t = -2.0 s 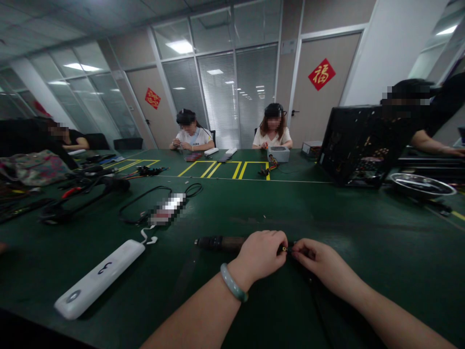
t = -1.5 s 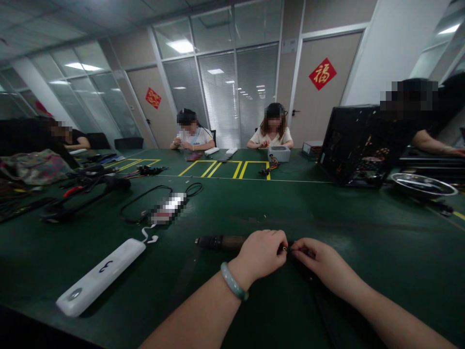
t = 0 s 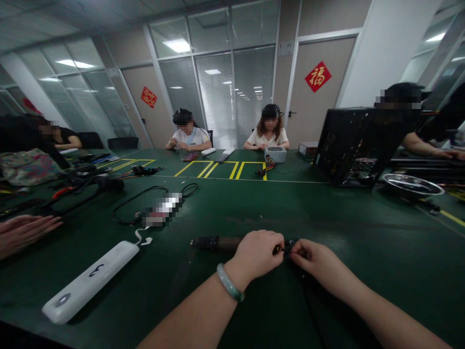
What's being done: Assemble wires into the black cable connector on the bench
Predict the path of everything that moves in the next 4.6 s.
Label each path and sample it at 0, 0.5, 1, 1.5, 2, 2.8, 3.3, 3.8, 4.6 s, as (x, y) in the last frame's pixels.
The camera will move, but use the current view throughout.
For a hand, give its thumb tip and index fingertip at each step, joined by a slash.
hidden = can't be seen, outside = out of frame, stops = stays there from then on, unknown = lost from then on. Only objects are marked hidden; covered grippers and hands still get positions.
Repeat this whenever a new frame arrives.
right hand: (293, 256)/(293, 259) (287, 254)/(286, 254) (290, 252)/(288, 254) (292, 253)/(289, 254) (292, 252)/(290, 253) (293, 252)/(292, 253) (291, 252)/(289, 254) (291, 253)/(289, 255) (286, 249)/(286, 253)

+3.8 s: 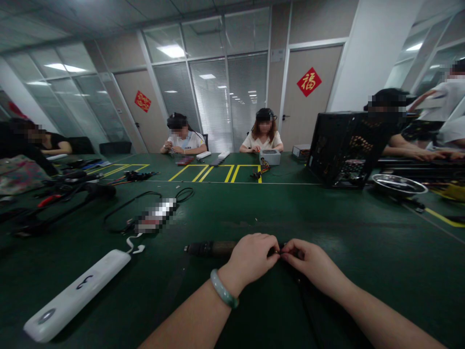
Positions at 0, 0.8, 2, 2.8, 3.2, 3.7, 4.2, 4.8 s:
black corded electric screwdriver: (228, 249) (229, 249) hidden hidden (255, 239) (228, 241) (223, 250) (226, 249)
left hand: (278, 256)/(277, 253) (277, 258)/(276, 251) (282, 266)/(287, 248) (283, 267)/(289, 251) (280, 266)/(286, 229) (273, 255)/(271, 231) (267, 269)/(271, 250) (272, 257)/(275, 251)

